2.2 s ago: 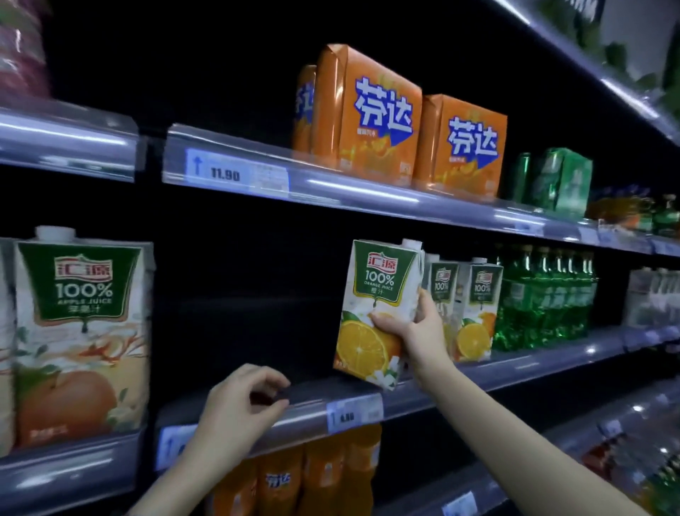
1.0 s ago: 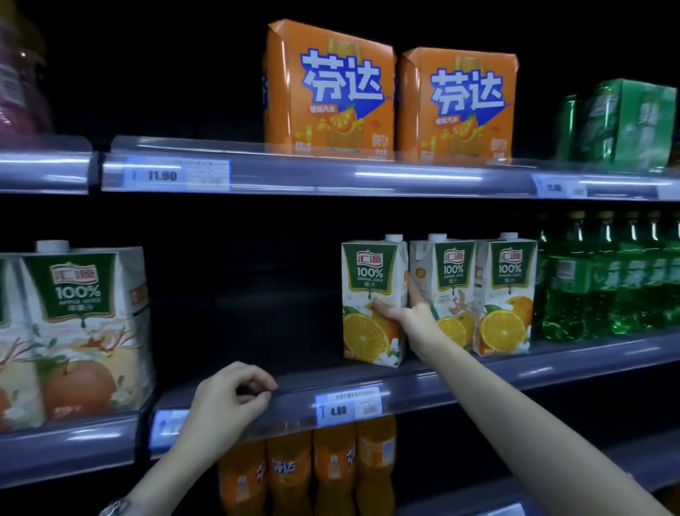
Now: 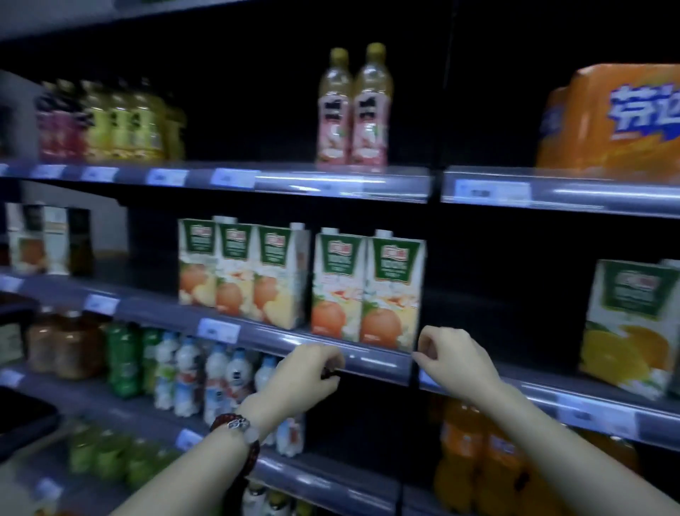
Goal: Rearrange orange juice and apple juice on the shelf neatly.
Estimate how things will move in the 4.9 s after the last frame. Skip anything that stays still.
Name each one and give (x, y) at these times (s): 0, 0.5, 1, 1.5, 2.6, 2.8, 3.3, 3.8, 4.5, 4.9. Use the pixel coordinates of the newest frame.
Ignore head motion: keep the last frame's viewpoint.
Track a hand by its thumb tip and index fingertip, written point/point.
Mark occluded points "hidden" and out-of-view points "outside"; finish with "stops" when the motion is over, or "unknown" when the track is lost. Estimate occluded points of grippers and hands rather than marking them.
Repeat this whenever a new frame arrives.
orange juice carton: (66, 240) (66, 240) (66, 240) (66, 240) (64, 242) (60, 240) (68, 244) (93, 236) (139, 249) (164, 265)
apple juice carton: (25, 238) (25, 238) (25, 238) (25, 238) (31, 238) (32, 237) (49, 240) (94, 235) (170, 258) (173, 259)
left hand: (333, 376)/(340, 366) (55, 370)/(70, 366) outside/(1, 328) (4, 285)/(10, 284) (45, 243)/(29, 236) (43, 243)/(36, 237) (56, 244)/(62, 236) (98, 240)/(108, 230) (166, 264)/(176, 250) (173, 268)/(173, 255)
right hand: (414, 350)/(423, 350) (150, 348)/(157, 349) (53, 307)/(62, 310) (70, 274)/(74, 279) (68, 240)/(81, 241) (65, 241)/(76, 237) (66, 244)/(81, 237) (93, 241)/(126, 229) (148, 252)/(178, 239) (175, 266)/(205, 254)

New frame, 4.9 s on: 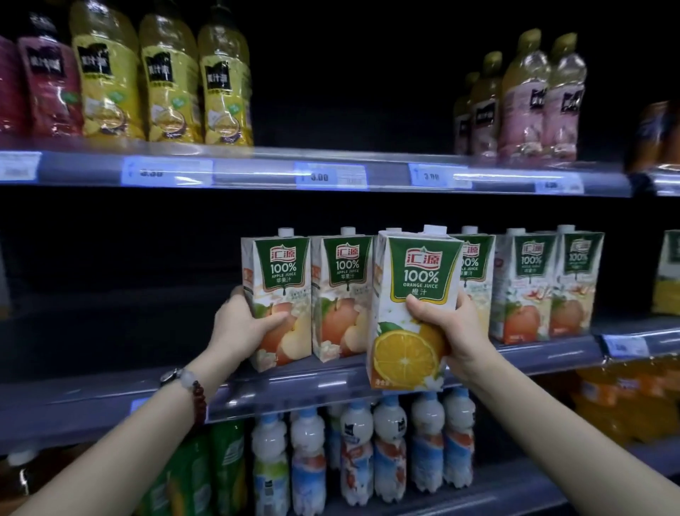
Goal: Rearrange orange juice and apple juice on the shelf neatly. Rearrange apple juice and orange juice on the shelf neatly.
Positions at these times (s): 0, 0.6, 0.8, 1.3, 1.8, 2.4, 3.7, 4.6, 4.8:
orange juice carton: (412, 312) (503, 361) (583, 374) outside outside (661, 271) (668, 275) hidden hidden
left hand: (287, 314)/(261, 295) (389, 352)/(392, 336) (482, 361)/(482, 350) outside (674, 317)/(671, 313) (650, 299)/(632, 291) outside/(673, 314) (506, 421)/(505, 423) (445, 431)/(447, 435)
right hand: (404, 309)/(413, 283) (488, 359)/(499, 327) (561, 369)/(567, 339) outside outside (644, 271)/(642, 257) outside (536, 382)/(538, 390) (471, 384)/(469, 391)

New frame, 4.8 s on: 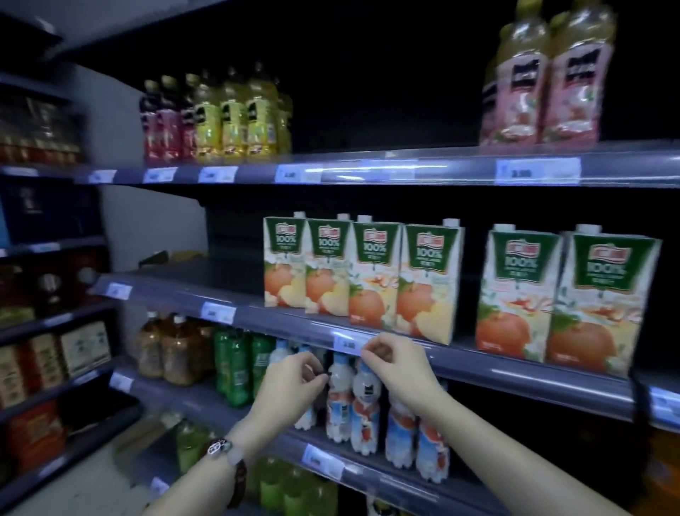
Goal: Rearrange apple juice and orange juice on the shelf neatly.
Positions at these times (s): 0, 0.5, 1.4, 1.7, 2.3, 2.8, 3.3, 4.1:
left hand: (327, 373)/(325, 376) (293, 305)/(293, 305) (282, 273)/(284, 263) (280, 272)/(285, 264) (279, 272)/(282, 266) (279, 272)/(283, 270) (298, 291)/(303, 271) (374, 291)/(357, 278)
right hand: (363, 349)/(363, 356) (319, 295)/(316, 296) (323, 265)/(341, 254) (319, 269)/(345, 277) (317, 272)/(343, 271) (318, 276)/(325, 296) (354, 309)/(356, 310) (441, 297)/(463, 282)

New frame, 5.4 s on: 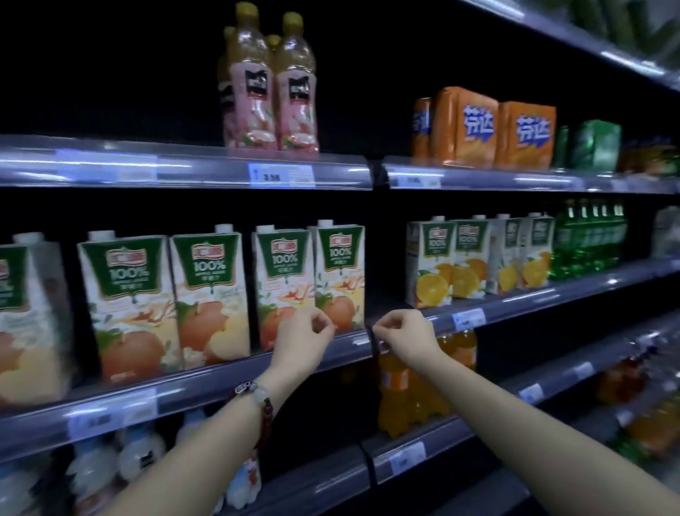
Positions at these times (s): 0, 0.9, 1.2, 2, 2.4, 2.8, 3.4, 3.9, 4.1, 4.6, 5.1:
orange juice carton: (469, 259) (469, 259) (454, 262) (460, 265) (467, 263) (475, 261) stops
orange juice carton: (506, 255) (506, 255) (506, 255) (506, 255) (506, 255) (506, 255) (506, 255) (495, 257) (502, 258) (504, 257) (526, 253)
left hand: (330, 327)/(333, 333) (426, 291)/(423, 293) (430, 282)/(400, 273) (445, 274)/(410, 264) (433, 278)/(411, 272) (491, 280)/(491, 281) (520, 266)/(479, 258) (503, 264)/(481, 260) (507, 266)/(488, 260) (503, 266)/(487, 266) (534, 273)/(531, 281)
right hand: (376, 329)/(376, 334) (497, 280)/(498, 284) (477, 272)/(485, 269) (482, 273)/(472, 263) (476, 271)/(472, 266) (494, 281)/(487, 275) (556, 265)/(558, 262) (532, 266)/(525, 256) (536, 265)/(529, 254) (537, 263)/(532, 261) (555, 275)/(552, 275)

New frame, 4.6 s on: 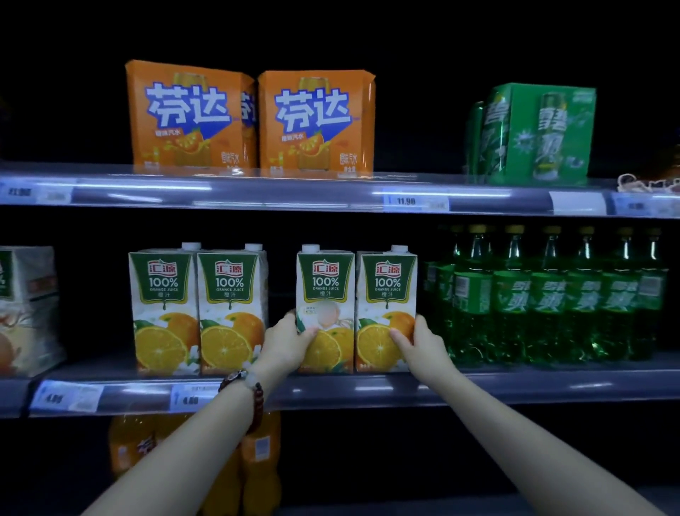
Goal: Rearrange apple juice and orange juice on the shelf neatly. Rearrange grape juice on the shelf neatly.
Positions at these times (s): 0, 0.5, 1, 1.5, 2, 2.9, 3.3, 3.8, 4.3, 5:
left hand: (314, 325)/(303, 320) (336, 345)/(326, 358) (441, 389)/(439, 392) outside outside outside outside outside outside outside
right hand: (391, 327)/(403, 322) (406, 353)/(410, 353) (482, 410)/(481, 416) outside outside outside outside outside outside outside

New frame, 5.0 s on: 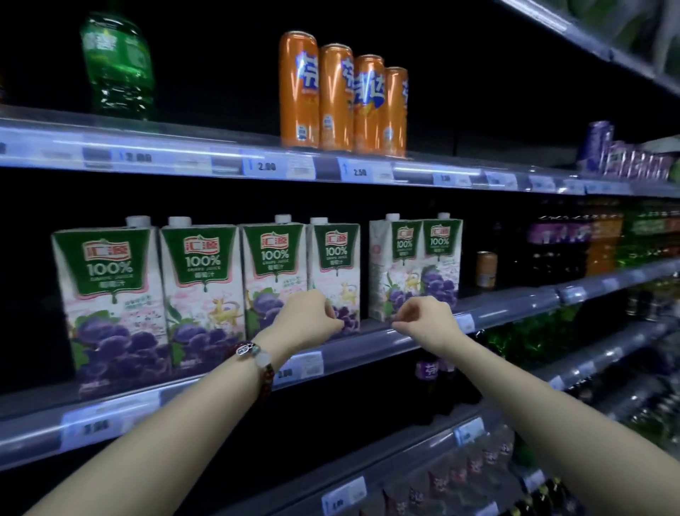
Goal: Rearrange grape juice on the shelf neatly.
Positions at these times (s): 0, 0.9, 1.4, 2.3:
grape juice carton: (441, 265) (441, 266) (435, 267) (423, 269)
left hand: (336, 323)/(326, 334) (394, 285)/(370, 282) (384, 288)/(370, 283) (384, 292)/(371, 302)
right hand: (393, 324)/(397, 323) (445, 286)/(449, 274) (443, 283)/(434, 275) (429, 283)/(422, 283)

